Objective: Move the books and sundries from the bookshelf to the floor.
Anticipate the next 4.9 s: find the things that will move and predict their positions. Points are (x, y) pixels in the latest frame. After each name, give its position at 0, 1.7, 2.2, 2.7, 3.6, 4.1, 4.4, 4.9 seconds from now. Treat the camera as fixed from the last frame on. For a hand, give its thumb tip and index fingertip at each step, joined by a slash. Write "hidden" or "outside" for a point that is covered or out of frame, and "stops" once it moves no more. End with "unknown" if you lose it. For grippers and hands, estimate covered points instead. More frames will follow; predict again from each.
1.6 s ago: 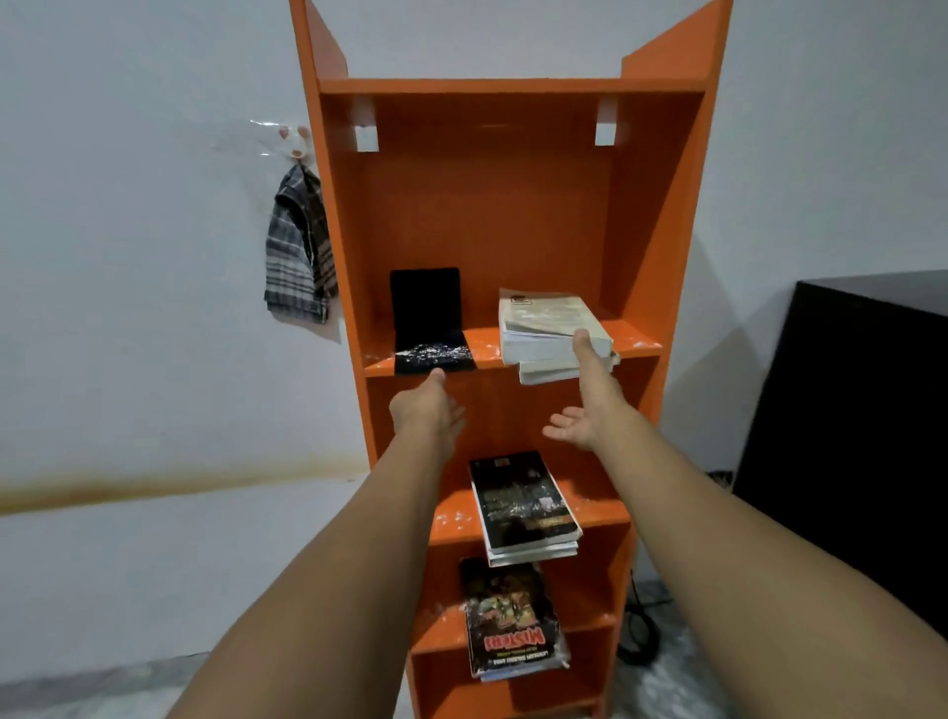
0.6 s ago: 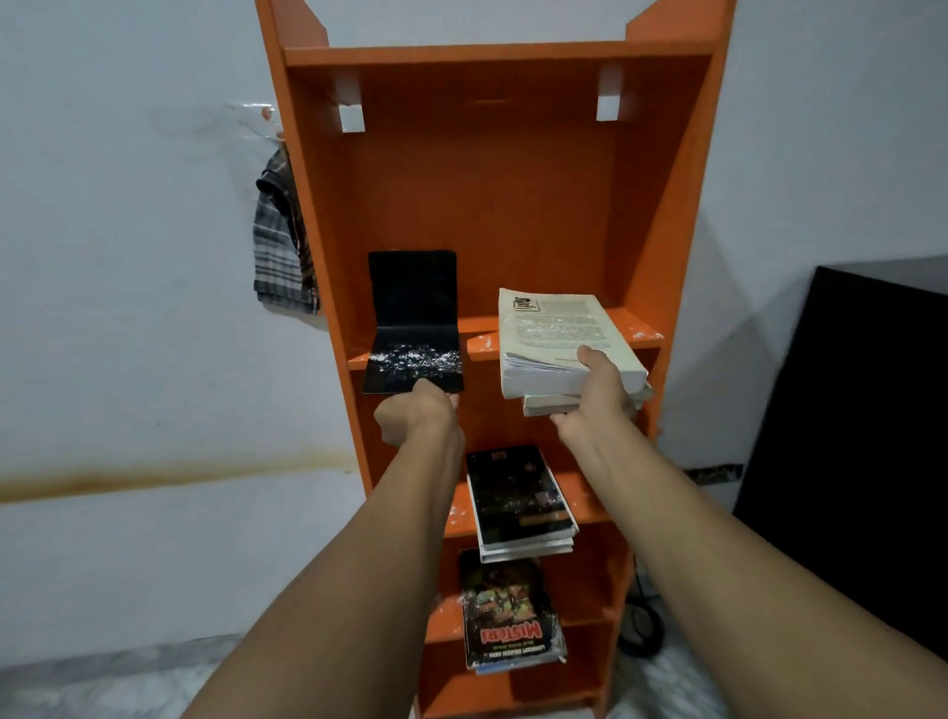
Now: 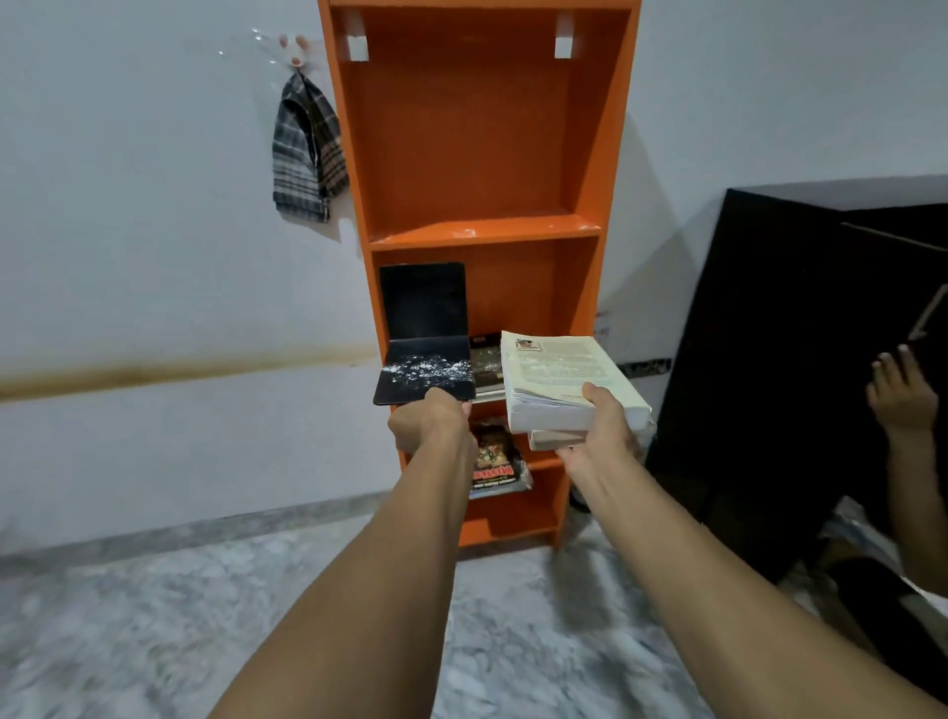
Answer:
black metal bookend: (425, 336) (469, 623) (474, 633) stops
stack of cream-covered books: (569, 381) (531, 620) (534, 627) stops
stack of dark-covered books: (487, 365) (487, 365) (487, 365) (487, 365) (487, 365) (487, 365) (498, 374) (489, 415)
stack of Misteri magazines: (496, 460) (496, 460) (496, 460) (496, 460) (506, 460) (537, 423) (544, 426) (574, 457)
left hand: (439, 400)/(431, 399) (478, 654)/(478, 658) (485, 670)/(486, 686) (476, 639)/(482, 643) (468, 471)/(476, 470) (503, 373)/(494, 388) (501, 382)/(500, 399) (488, 435)/(486, 455)
right hand: (568, 387)/(586, 402) (531, 629)/(538, 626) (539, 652)/(543, 656) (531, 619)/(529, 619) (492, 477)/(492, 475) (522, 442)/(520, 440) (535, 447)/(535, 442) (561, 494)/(561, 488)

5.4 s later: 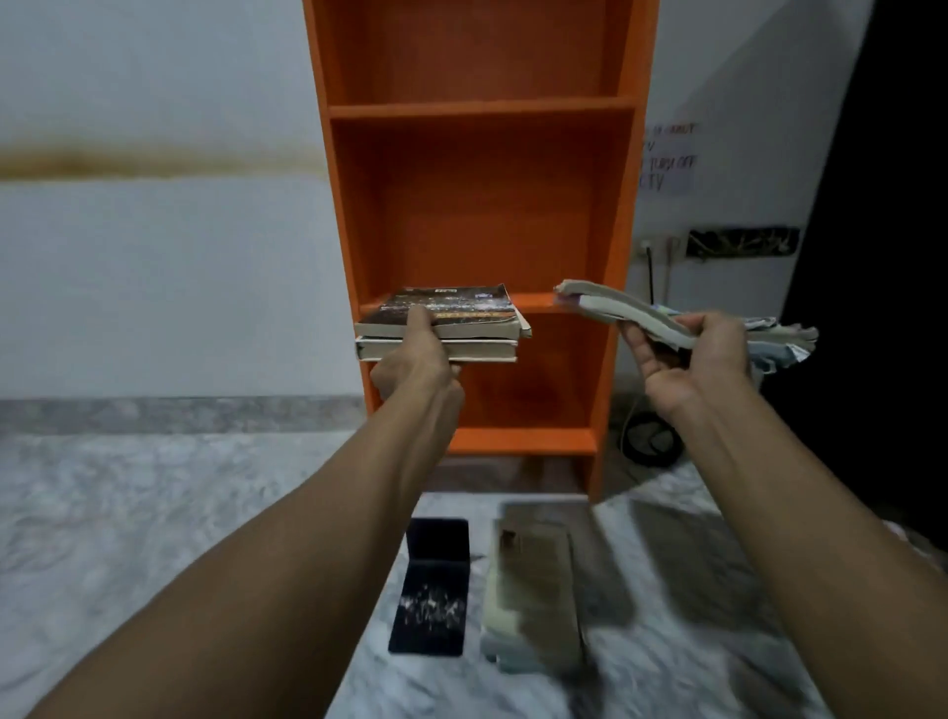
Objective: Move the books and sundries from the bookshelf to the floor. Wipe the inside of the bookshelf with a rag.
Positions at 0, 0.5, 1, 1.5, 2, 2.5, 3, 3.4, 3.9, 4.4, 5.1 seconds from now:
stack of dark-covered books: (441, 322) (527, 553) (534, 566) (509, 619) hidden hidden hidden hidden hidden hidden hidden
stack of Misteri magazines: (681, 325) (630, 477) (593, 508) (550, 550) (540, 572) (540, 572) hidden hidden hidden hidden hidden
left hand: (429, 308)/(424, 341) (519, 535)/(516, 565) (537, 577)/(532, 593) (529, 631)/(522, 636) (447, 657)/(450, 669) (380, 325)/(394, 338) outside outside outside outside outside
right hand: (663, 323)/(663, 313) (620, 493)/(618, 487) (582, 535)/(585, 533) (543, 580)/(548, 581) (594, 650)/(587, 685) (486, 314)/(479, 315) outside outside outside outside outside

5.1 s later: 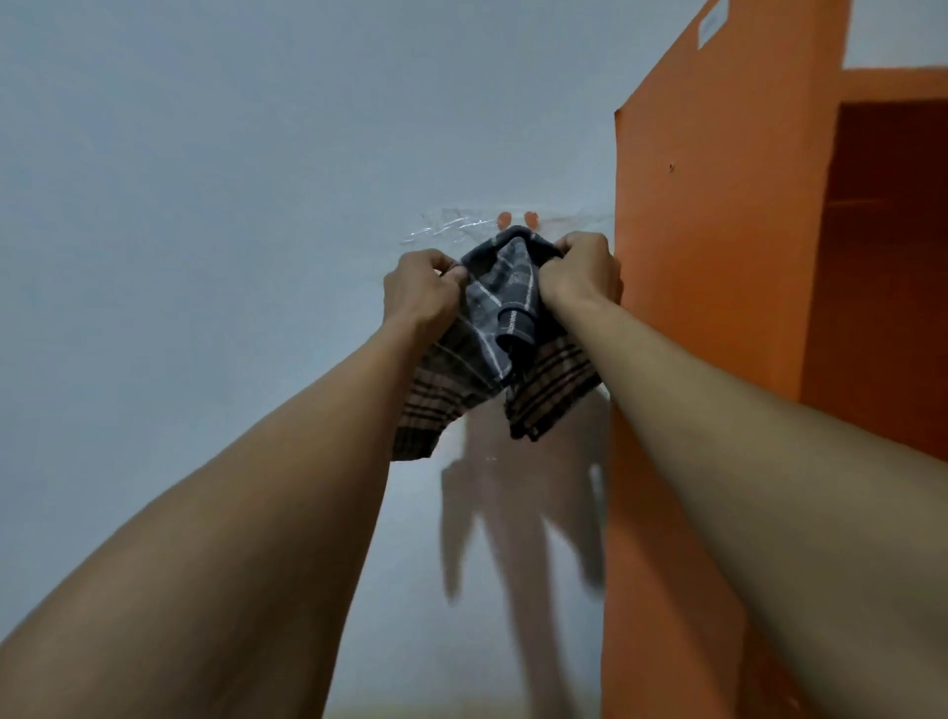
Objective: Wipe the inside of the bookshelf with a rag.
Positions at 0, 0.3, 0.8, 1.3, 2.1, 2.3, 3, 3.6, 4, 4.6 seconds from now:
gray plaid rag: (501, 334) (460, 413) (839, 712) hidden outside outside outside outside outside outside
left hand: (460, 265)/(465, 271) (429, 286)/(427, 295) (927, 31)/(914, 187) unknown
right hand: (557, 265)/(543, 255) (527, 275)/(517, 288) (862, 405)/outside unknown

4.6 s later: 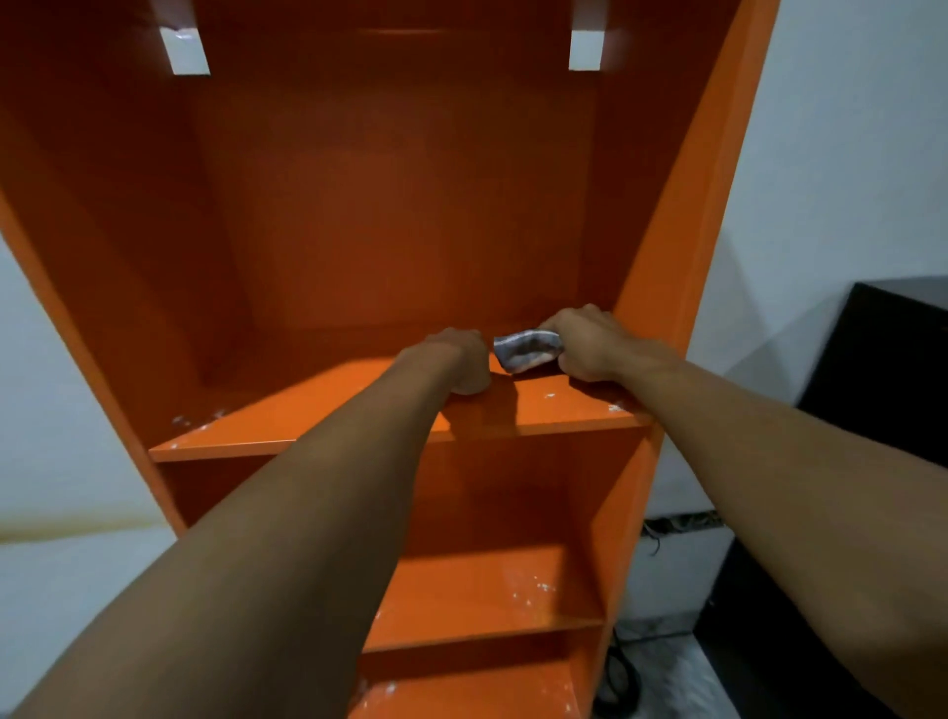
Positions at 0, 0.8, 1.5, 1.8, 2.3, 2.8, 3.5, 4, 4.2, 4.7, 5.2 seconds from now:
gray plaid rag: (533, 350) (529, 327) (534, 339) (504, 348) (387, 421) (404, 353) (306, 355) (258, 367) (211, 378) (135, 456) (197, 414)
left hand: (478, 371)/(466, 353) (483, 377)/(463, 369) (431, 359)/(436, 360) (351, 376)/(356, 378) (311, 408)/(309, 419) (294, 389)/(315, 389) (160, 377)/(162, 369) (113, 376)/(134, 335) (103, 365)/(131, 323) (103, 360)/(121, 320) (110, 363)/(119, 321)
right hand: (570, 349)/(545, 357) (570, 333)/(545, 328) (545, 365)/(540, 355) (490, 350)/(508, 337) (398, 441)/(403, 453) (406, 372)/(409, 357) (331, 384)/(310, 360) (269, 385)/(279, 379) (230, 396)/(241, 393) (201, 463)/(199, 469) (238, 437)/(211, 428)

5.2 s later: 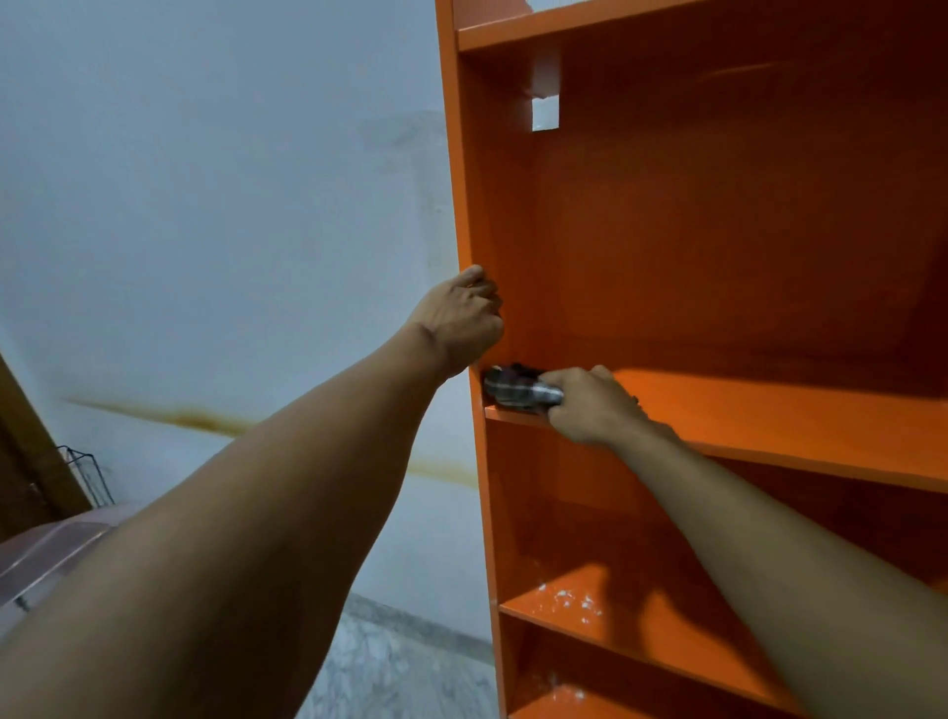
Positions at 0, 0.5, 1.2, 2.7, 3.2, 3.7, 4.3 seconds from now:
gray plaid rag: (523, 388) (505, 396) (517, 429) outside outside outside (838, 663)
left hand: (482, 340)/(488, 312) (481, 338)/(483, 324) (486, 370)/(490, 353) (817, 448)/(824, 444) (802, 470)/(830, 463) (938, 558)/(897, 518) (773, 613)/(758, 624)
right hand: (550, 413)/(529, 401) (528, 423)/(522, 390) (529, 446)/(512, 401) outside outside outside (831, 601)/(833, 612)

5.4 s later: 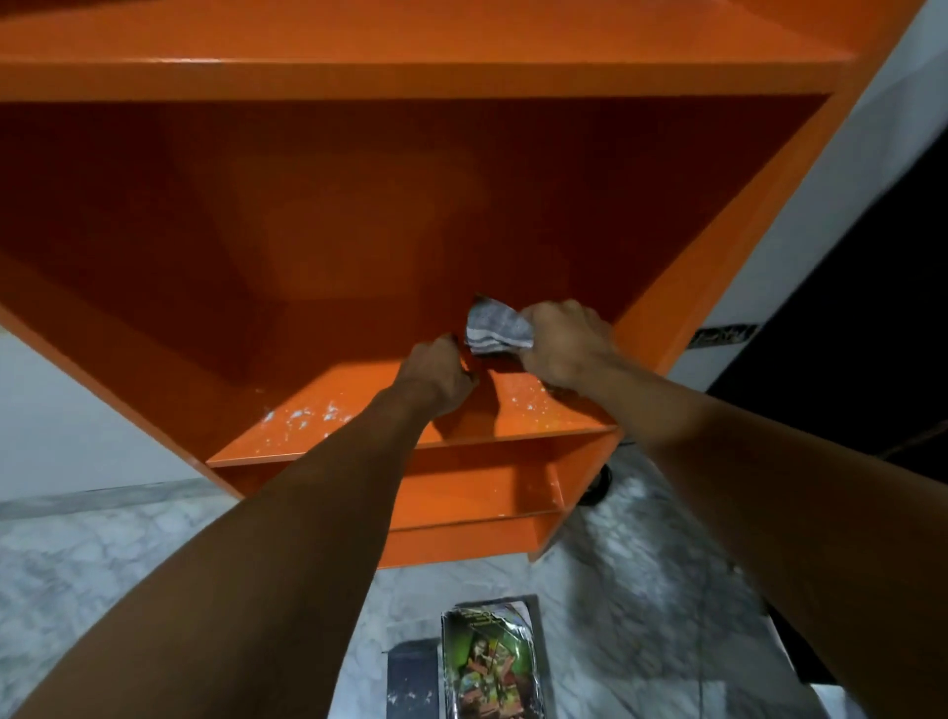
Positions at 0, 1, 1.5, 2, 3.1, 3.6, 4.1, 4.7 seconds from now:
gray plaid rag: (501, 328) (499, 399) (521, 335) (533, 380) (487, 359) (449, 335) (377, 360) (332, 352)
left hand: (475, 372)/(457, 348) (454, 382)/(455, 378) (456, 386)/(456, 353) (450, 391)/(453, 353) (441, 395)/(447, 373) (345, 392)/(355, 381) (308, 386)/(315, 372) (202, 415)/(205, 367)
right hand: (524, 346)/(517, 333) (535, 395)/(497, 368) (563, 340)/(537, 337) (582, 397)/(543, 367) (490, 391)/(501, 369) (447, 363)/(459, 335) (374, 398)/(387, 376) (329, 376)/(349, 353)

